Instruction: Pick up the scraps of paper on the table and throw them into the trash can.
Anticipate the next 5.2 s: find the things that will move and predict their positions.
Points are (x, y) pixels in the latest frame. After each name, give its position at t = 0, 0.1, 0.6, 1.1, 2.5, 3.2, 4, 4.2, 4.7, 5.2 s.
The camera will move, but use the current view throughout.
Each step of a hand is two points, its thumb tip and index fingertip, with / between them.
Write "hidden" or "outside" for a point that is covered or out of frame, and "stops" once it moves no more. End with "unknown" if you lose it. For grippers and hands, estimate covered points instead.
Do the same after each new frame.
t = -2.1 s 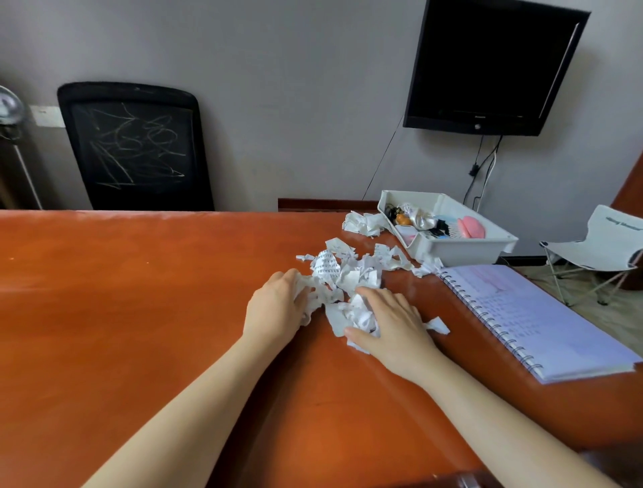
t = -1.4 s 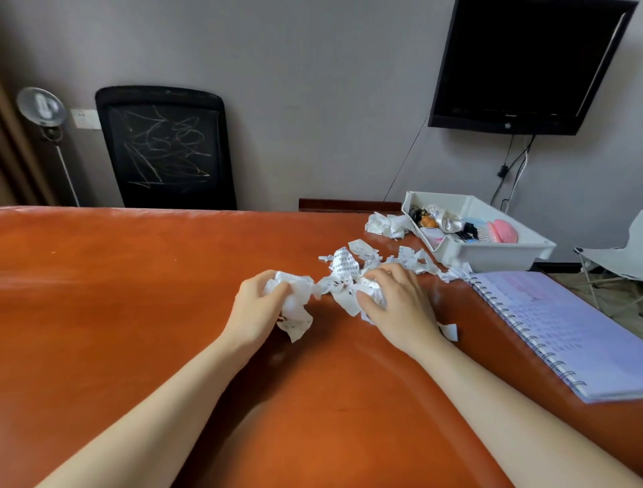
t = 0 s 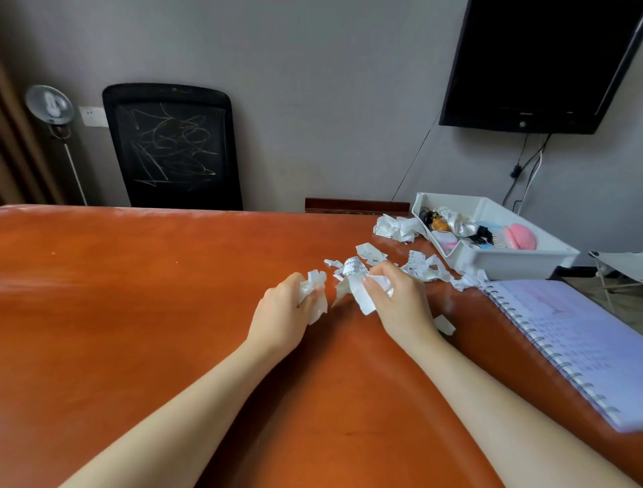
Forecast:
crumpled white paper scraps: (313, 293) (305, 289) (248, 252) (33, 231) hidden hidden hidden hidden hidden hidden
bunch of torn white paper strips: (362, 284) (359, 284) (328, 241) (141, 213) hidden hidden hidden hidden hidden hidden
left hand: (317, 279)/(300, 297) (307, 275)/(291, 301) (256, 241)/(250, 269) (50, 222)/(57, 244) unknown
right hand: (365, 277)/(369, 283) (367, 276)/(371, 285) (322, 207)/(321, 218) (118, 176)/(118, 188) unknown

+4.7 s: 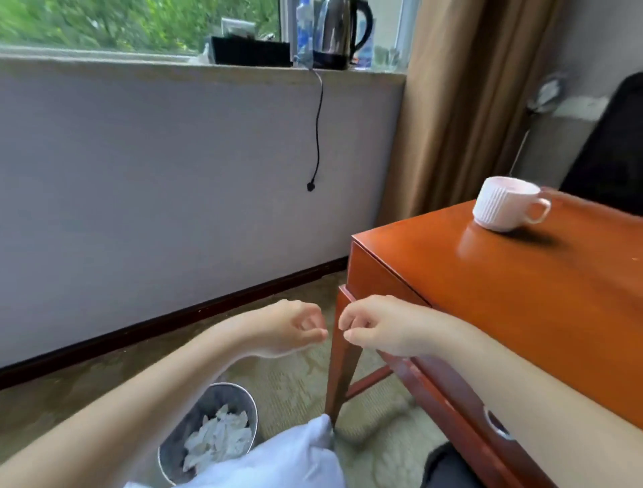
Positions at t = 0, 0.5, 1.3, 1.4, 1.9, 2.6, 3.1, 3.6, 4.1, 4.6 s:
left hand: (333, 330)/(329, 333) outside unknown
right hand: (339, 329)/(334, 330) outside unknown

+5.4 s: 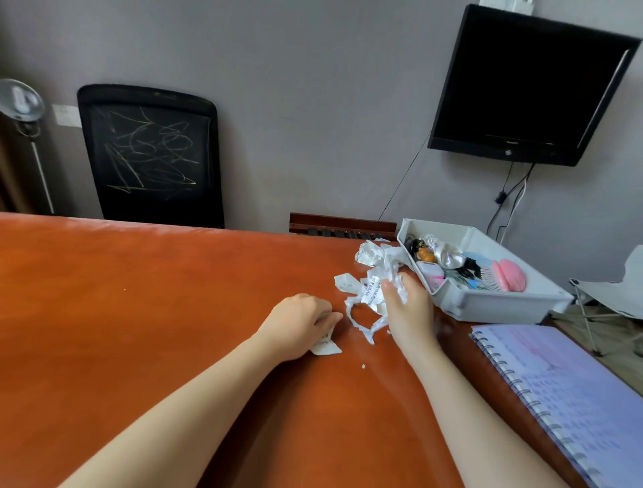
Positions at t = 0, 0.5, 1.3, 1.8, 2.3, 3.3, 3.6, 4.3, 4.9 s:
printed paper scraps: (325, 341) (295, 334) outside hidden hidden hidden hidden hidden hidden
bunch of crumpled printed paper scraps: (376, 288) (372, 282) (72, 303) hidden hidden hidden hidden hidden hidden
left hand: (341, 309)/(317, 326) (300, 292)/(288, 326) outside unknown
right hand: (387, 280)/(391, 287) (382, 263)/(394, 252) (32, 278)/(60, 271) unknown

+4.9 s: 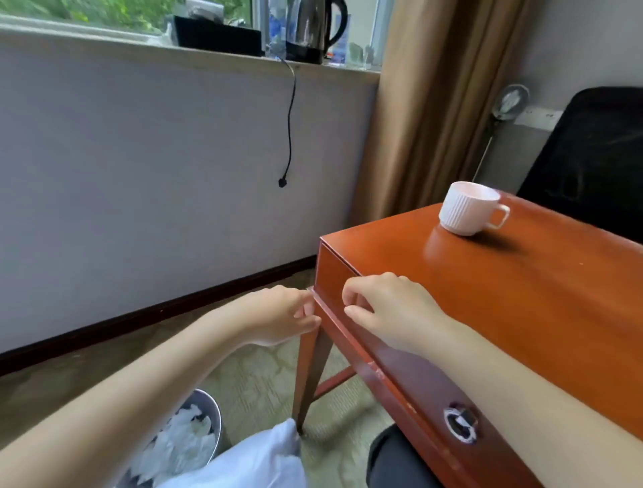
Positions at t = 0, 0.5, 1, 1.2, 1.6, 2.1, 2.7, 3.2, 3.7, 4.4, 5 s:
left hand: (325, 318)/(315, 318) outside/(632, 380) outside outside unknown
right hand: (342, 299)/(341, 300) outside outside unknown

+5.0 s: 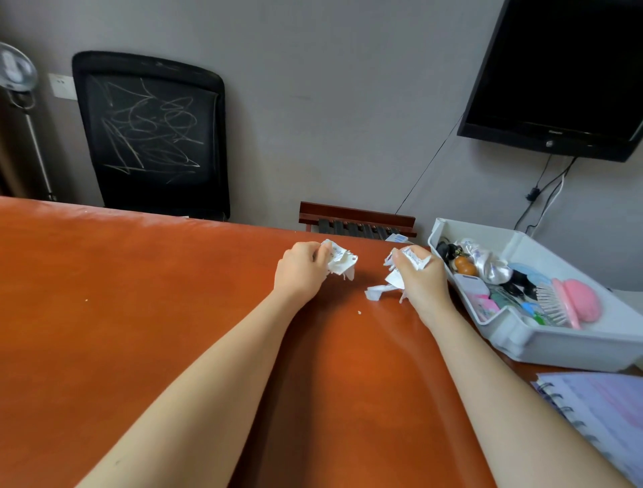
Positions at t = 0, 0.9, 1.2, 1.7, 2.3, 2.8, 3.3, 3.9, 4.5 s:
small bunch of torn white paper scraps: (340, 260) (298, 294) (289, 307) (219, 369) hidden hidden hidden hidden hidden
crumpled white paper wad: (404, 269) (379, 323) (387, 331) (335, 361) outside hidden hidden hidden hidden
left hand: (325, 240)/(318, 268) (282, 270)/(275, 310) (269, 282)/(263, 324) (188, 334)/(184, 393) unknown
right hand: (394, 250)/(389, 260) (363, 301)/(361, 308) (379, 302)/(373, 311) (322, 324)/(312, 336) unknown

